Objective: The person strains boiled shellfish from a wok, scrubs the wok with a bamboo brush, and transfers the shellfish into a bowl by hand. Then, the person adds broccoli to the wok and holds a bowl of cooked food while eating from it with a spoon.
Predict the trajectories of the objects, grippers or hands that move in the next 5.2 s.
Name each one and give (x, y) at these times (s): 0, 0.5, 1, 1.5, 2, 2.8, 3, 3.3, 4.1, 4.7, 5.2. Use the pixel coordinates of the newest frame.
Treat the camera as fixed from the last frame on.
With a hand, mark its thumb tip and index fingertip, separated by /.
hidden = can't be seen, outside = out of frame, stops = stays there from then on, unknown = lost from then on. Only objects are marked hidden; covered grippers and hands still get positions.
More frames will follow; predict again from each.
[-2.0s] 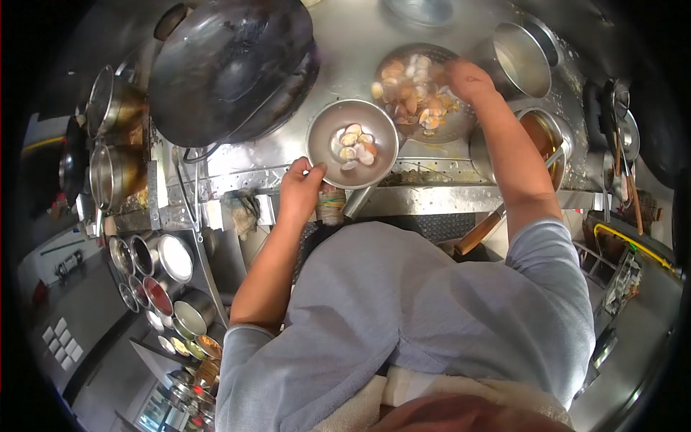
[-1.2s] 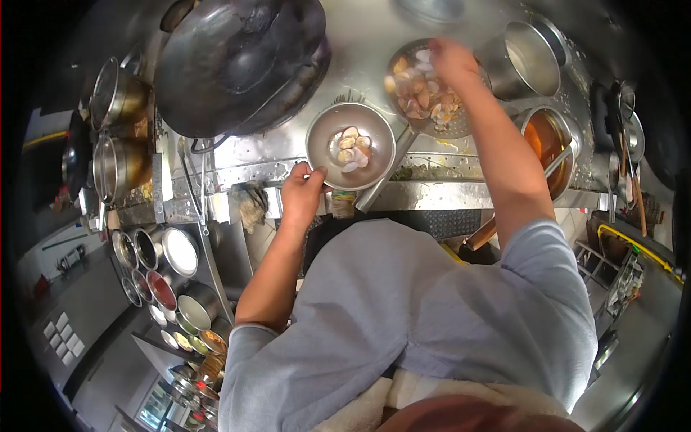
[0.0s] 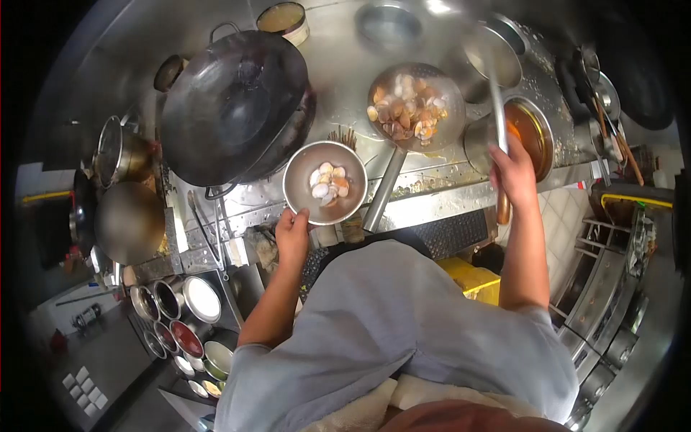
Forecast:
small steel bowl: (325, 183) (320, 194) (331, 179) (338, 178) (328, 184) (322, 196) (312, 215) (308, 217) (309, 217) (317, 199) (325, 175)
long steel ladle with wooden handle: (499, 113) (415, 54) (452, 73) (498, 134) (489, 183) (436, 52) (414, 42) (439, 57) (508, 161) (540, 174) (534, 163)
left hand: (304, 208)/(308, 210) (305, 224)/(311, 226) (311, 207)/(315, 217) (315, 204)/(316, 214) (308, 210)/(309, 217) (306, 227)/(309, 230) (300, 250)/(303, 250) (296, 250)/(301, 251) (289, 244)/(290, 251) (296, 228)/(299, 234) (307, 202)/(310, 210)
right hand: (492, 147)/(491, 143) (412, 64)/(419, 73) (457, 76)/(444, 78) (516, 171)/(501, 160) (503, 234)/(493, 218) (438, 69)/(441, 65) (410, 45)/(415, 49) (447, 60)/(438, 64) (508, 214)/(508, 194) (522, 186)/(536, 177) (532, 155)/(548, 142)

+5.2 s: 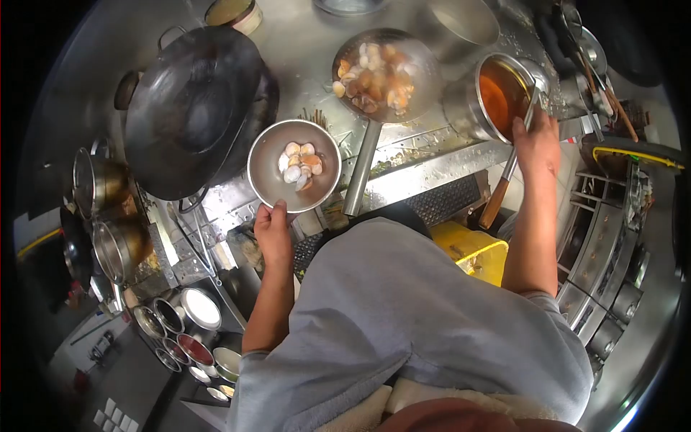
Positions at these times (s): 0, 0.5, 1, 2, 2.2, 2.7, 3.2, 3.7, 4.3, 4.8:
small steel bowl: (294, 166) (315, 147) (324, 131) (336, 114) (343, 106) (337, 112) (333, 116) stops
long steel ladle with wooden handle: (524, 127) (508, 93) stops
left hand: (280, 199)/(283, 206) (298, 178)/(300, 187) (304, 157)/(307, 166) (317, 141)/(320, 147) (323, 131)/(326, 136) (320, 136)/(320, 149) (318, 143)/(319, 150) (316, 145)/(318, 154) (321, 142)/(321, 155) (321, 144)/(320, 158)
right hand: (521, 118)/(537, 103) (401, 82)/(418, 82) (401, 112)/(394, 109) (402, 38)/(397, 31) (391, 37)/(385, 30) (399, 39)/(399, 36) (382, 53)/(387, 51) (380, 62)/(379, 54) (375, 50)/(374, 38) (377, 42)/(383, 36)

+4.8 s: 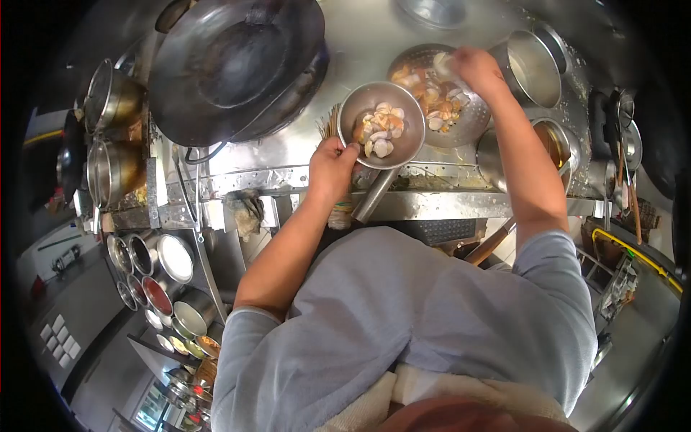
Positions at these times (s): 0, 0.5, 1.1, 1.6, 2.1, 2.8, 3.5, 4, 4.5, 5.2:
small steel bowl: (381, 125) (355, 146) (372, 129) (360, 138) (364, 139) (345, 145) (336, 159) (371, 120) (362, 130) (366, 121)
left hand: (356, 145)/(349, 158) (331, 168)/(324, 182) (343, 151)/(341, 162) (336, 161)/(333, 173) (334, 159)/(332, 169) (311, 166)/(311, 167) (310, 187)/(309, 198) (345, 141)/(342, 150) (337, 152)/(336, 161) (342, 141)/(340, 149)
right hand: (447, 64)/(454, 60) (408, 76)/(398, 69) (429, 61)/(436, 58) (431, 77)/(434, 71) (455, 63)/(464, 67) (527, 317)/(529, 318) (411, 95)/(405, 76) (424, 76)/(426, 54) (420, 83)/(417, 73) (435, 64)/(438, 59)

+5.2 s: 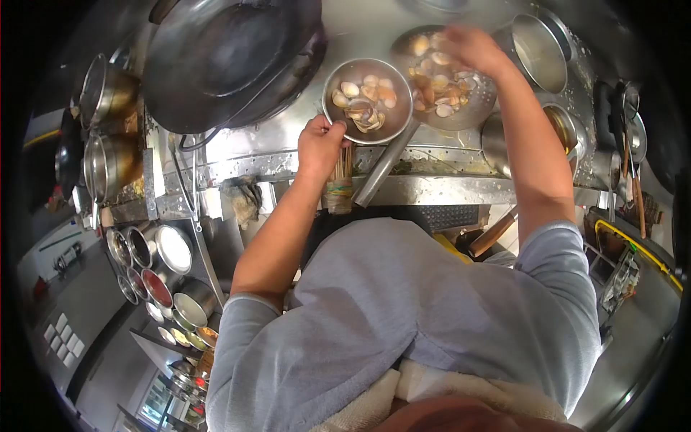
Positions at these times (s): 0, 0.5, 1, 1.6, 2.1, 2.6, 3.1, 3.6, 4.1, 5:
small steel bowl: (367, 102) (368, 103) (372, 95) (360, 110) (369, 103) (375, 111) (371, 120) (380, 116) (378, 111) (372, 115)
left hand: (341, 122)/(340, 131) (341, 125)/(340, 134) (345, 117)/(342, 127) (333, 132)/(330, 145) (341, 126)/(337, 137) (347, 133)/(344, 144) (344, 142)/(341, 153) (351, 138)/(347, 148) (352, 132)/(349, 141) (345, 138)/(346, 145)
right hand: (439, 44)/(441, 40) (421, 62)/(424, 55) (411, 53)/(407, 51) (425, 66)/(423, 60) (442, 68)/(437, 57) (447, 70)/(442, 61) (436, 71)/(432, 65) (456, 54)/(457, 42) (443, 56)/(444, 46) (438, 77)/(434, 69)

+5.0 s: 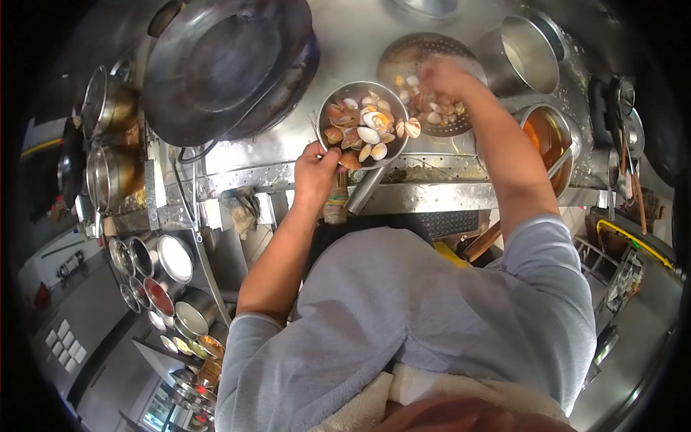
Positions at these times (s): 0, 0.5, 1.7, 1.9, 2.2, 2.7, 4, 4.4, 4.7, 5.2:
small steel bowl: (363, 125) (362, 122) (360, 122) (364, 120) (361, 127) (361, 126) (360, 133) (365, 127) (364, 130) (384, 114)
left hand: (337, 148)/(338, 156) (336, 145)/(334, 154) (336, 146)/(336, 153) (337, 145)/(337, 152) (336, 152)/(332, 163) (334, 150)/(332, 159) (334, 159)/(332, 168) (339, 150)/(337, 159) (337, 155)/(337, 162) (354, 137)/(352, 144)
right hand: (428, 84)/(424, 77) (423, 84)/(423, 77) (417, 68)/(417, 63) (410, 70)/(409, 66) (405, 82)/(409, 78) (409, 82)/(413, 78) (410, 86)/(415, 79) (404, 79)/(403, 71) (428, 100)/(417, 89) (426, 79)/(420, 69)

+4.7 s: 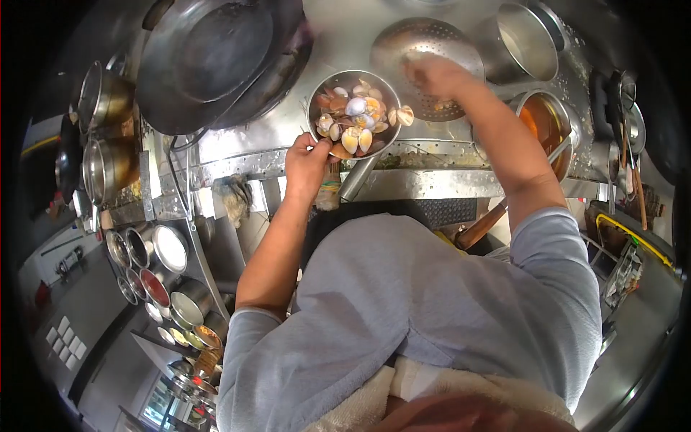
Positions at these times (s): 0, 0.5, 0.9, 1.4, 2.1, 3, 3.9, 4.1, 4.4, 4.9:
small steel bowl: (354, 114) (374, 97) (369, 102) (366, 101) (353, 117) (346, 119) (338, 121) (337, 121) (336, 125) (348, 122)
left hand: (327, 140)/(326, 146) (343, 121)/(341, 128) (341, 125)/(342, 130) (334, 126)/(336, 131) (324, 142)/(320, 152) (316, 146)/(315, 153) (308, 149)/(310, 155) (308, 150)/(306, 159) (306, 154)/(304, 163) (315, 143)/(310, 151)
right hand: (422, 85)/(410, 74) (414, 59)/(409, 50) (407, 88)/(400, 71) (435, 86)/(423, 73) (441, 62)/(446, 59) (438, 71)/(430, 64) (421, 51)/(421, 50) (408, 52)/(414, 47) (411, 67)/(413, 60) (501, 60)/(472, 48)

